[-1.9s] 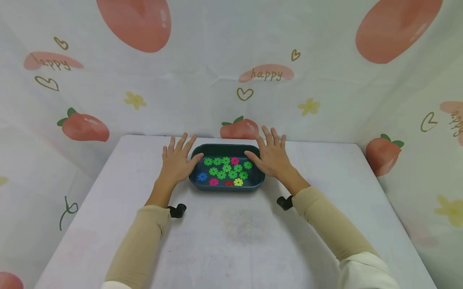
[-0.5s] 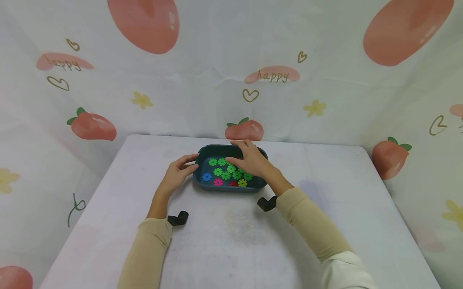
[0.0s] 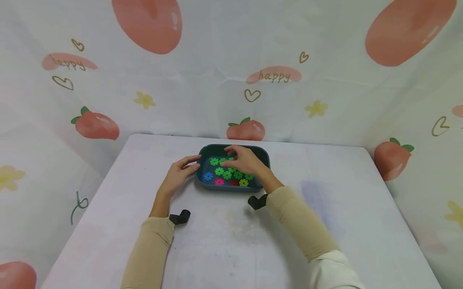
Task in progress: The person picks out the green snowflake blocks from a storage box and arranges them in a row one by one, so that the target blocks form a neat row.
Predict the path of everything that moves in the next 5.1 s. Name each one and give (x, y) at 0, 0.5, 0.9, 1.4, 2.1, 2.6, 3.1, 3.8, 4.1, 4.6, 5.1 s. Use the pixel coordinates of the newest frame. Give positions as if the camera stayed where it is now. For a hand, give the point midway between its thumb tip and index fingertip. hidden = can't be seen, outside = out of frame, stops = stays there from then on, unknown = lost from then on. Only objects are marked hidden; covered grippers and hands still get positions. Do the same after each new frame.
green snowflake block: (214, 161) (214, 161) (214, 161) (214, 161) (213, 161) (211, 163) (211, 166) (210, 166) (211, 163) (219, 157) (229, 151)
right hand: (220, 157) (211, 159) (209, 161) (210, 159) (210, 160) (208, 165) (208, 166) (208, 166) (209, 163) (217, 155) (227, 149)

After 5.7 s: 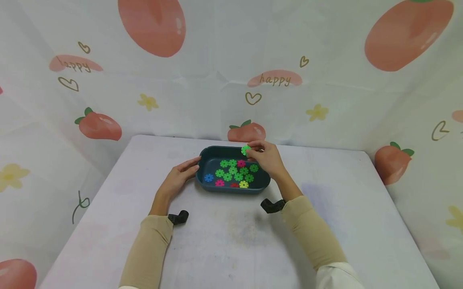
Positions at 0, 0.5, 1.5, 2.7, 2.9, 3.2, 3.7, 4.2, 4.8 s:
green snowflake block: (246, 150) (263, 151) (277, 166) (277, 172) stops
right hand: (245, 148) (263, 149) (278, 165) (278, 169) (279, 166) (280, 161) (277, 153) (269, 151) (253, 152)

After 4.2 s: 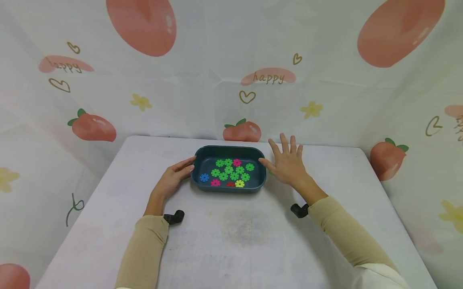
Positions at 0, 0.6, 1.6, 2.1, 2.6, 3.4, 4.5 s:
right hand: (264, 150) (248, 151) (220, 161) (212, 162) (206, 159) (207, 171) (208, 173)

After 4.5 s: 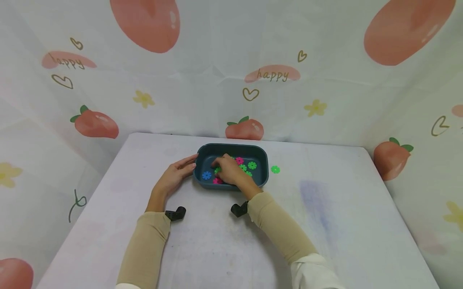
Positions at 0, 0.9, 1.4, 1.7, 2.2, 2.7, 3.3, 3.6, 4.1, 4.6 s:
green snowflake block: (217, 171) (222, 158) (232, 154) (238, 154) (249, 153) (261, 152) (277, 157) (282, 161) (284, 167) (283, 170)
right hand: (211, 171) (217, 156) (230, 153) (235, 152) (247, 150) (260, 150) (277, 155) (282, 159) (285, 165) (284, 167)

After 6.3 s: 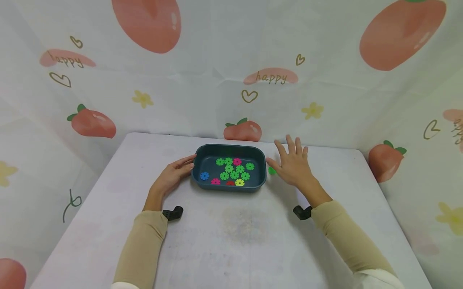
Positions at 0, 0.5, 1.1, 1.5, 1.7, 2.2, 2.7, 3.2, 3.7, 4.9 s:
right hand: (270, 151) (260, 152) (243, 155) (232, 156) (228, 160) (221, 165) (217, 167) (217, 171) stops

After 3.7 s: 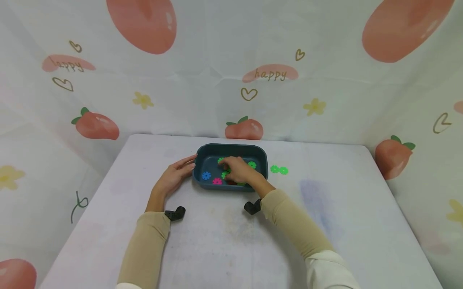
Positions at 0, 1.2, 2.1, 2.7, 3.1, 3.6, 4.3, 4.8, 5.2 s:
green snowflake block: (224, 175) (223, 170) (238, 161) (253, 156) (262, 154) (276, 155) (290, 165) (292, 169) (292, 170)
right hand: (219, 173) (219, 171) (233, 160) (250, 154) (260, 151) (274, 153) (290, 162) (294, 167) (294, 168)

